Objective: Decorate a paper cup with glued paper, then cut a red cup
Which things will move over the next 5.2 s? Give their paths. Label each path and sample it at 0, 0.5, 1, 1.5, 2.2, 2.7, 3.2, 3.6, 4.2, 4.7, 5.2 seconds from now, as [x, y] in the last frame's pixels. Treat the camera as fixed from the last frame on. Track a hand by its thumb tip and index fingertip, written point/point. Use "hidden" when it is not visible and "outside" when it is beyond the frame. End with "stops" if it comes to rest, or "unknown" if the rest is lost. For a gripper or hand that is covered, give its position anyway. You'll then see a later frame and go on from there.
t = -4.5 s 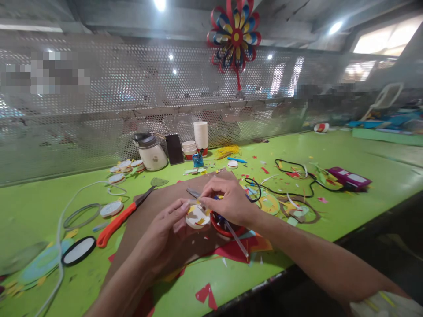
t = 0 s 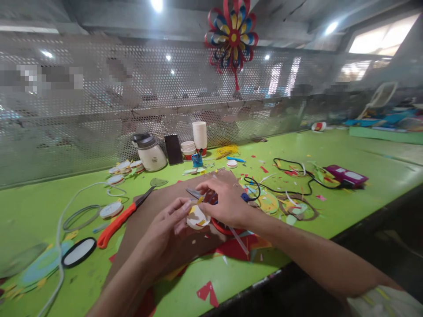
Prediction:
white paper cup base with yellow paper tabs: [198, 217] [195, 215] [194, 212] [184, 205] [186, 206] [191, 208] [193, 210] [194, 211] [195, 212] [196, 209] [195, 207]
left hand: [192, 205]/[197, 203] [190, 204]/[189, 198] [189, 203]/[194, 199] [176, 201]/[179, 193] [179, 207]/[182, 189] [189, 210]/[192, 191] [192, 212]/[193, 195] [194, 215]/[195, 197] [195, 215]/[195, 197] [193, 213]/[194, 194] [192, 208]/[195, 192]
right hand: [202, 206]/[196, 193] [201, 204]/[195, 190] [202, 197]/[199, 185] [206, 188]/[204, 196] [195, 205]/[193, 209] [197, 201]/[200, 205] [204, 198]/[203, 205] [203, 198]/[205, 205] [204, 197]/[205, 202] [206, 196]/[208, 202] [205, 190]/[207, 200]

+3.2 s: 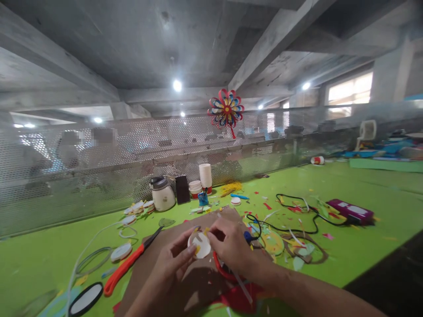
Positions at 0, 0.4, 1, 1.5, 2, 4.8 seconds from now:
right hand: [209, 234]/[209, 240] [208, 233]/[210, 240] [209, 232]/[210, 237] [211, 232]/[213, 238] [210, 225]/[212, 235] [207, 228]/[207, 238]

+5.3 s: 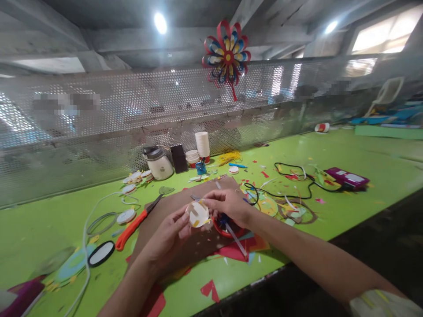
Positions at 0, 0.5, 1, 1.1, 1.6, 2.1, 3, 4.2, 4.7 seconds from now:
white paper cup base with yellow paper tabs: [198, 214] [198, 217] [197, 218] [195, 218] [193, 216] [195, 219] [195, 236] [195, 239] [195, 235]
left hand: [192, 213]/[201, 201] [192, 218]/[199, 201] [190, 220]/[196, 203] [187, 219]/[196, 204] [184, 209]/[194, 209] [187, 208]/[203, 215] [188, 220]/[199, 227] [188, 224]/[201, 227] [189, 216]/[200, 230]
right hand: [201, 204]/[203, 206] [202, 201]/[206, 208] [203, 205]/[204, 207] [204, 205]/[204, 207] [212, 194]/[208, 192] [198, 209]/[197, 207] [196, 222]/[201, 221] [200, 223]/[199, 223] [205, 203]/[202, 204]

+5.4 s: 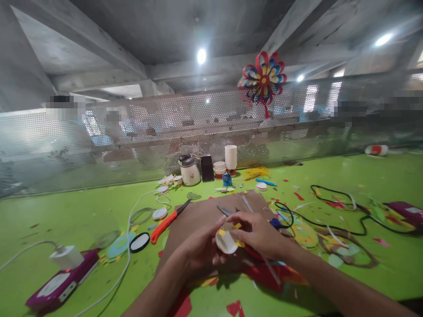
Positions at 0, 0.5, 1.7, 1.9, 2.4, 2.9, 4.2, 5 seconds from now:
white paper cup base with yellow paper tabs: [227, 239] [230, 217] [232, 229] [233, 232] [233, 232] [229, 223] stops
left hand: [223, 217]/[235, 238] [222, 218]/[227, 204] [234, 234]/[242, 219] [231, 236]/[240, 220] [228, 238]/[238, 223] [223, 226]/[233, 219] [221, 224]/[232, 218] [220, 214]/[233, 224]
right hand: [231, 232]/[225, 225] [232, 218]/[231, 213] [232, 221]/[236, 221] [233, 220]/[237, 222] [236, 219]/[241, 220] [239, 215]/[236, 211] [241, 207]/[239, 210] [229, 216]/[231, 212]

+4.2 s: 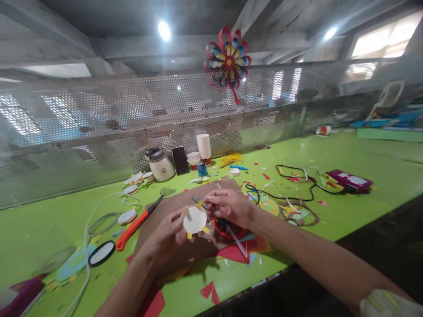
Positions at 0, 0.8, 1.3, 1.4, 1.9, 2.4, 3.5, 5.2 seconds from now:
white paper cup base with yellow paper tabs: [194, 219] [196, 218] [201, 230] [202, 229] [197, 224] [190, 216] [171, 204] [94, 211]
left hand: [186, 221]/[200, 213] [188, 210]/[202, 218] [193, 221]/[204, 227] [194, 221]/[203, 227] [191, 210]/[204, 218] [183, 207]/[194, 208] [161, 205]/[168, 189] [81, 211]/[90, 205]
right hand: [207, 200]/[207, 203] [197, 211]/[199, 206] [196, 215]/[205, 216] [196, 215]/[205, 216] [201, 204]/[204, 210] [202, 217]/[201, 211] [233, 178]/[234, 174] unknown

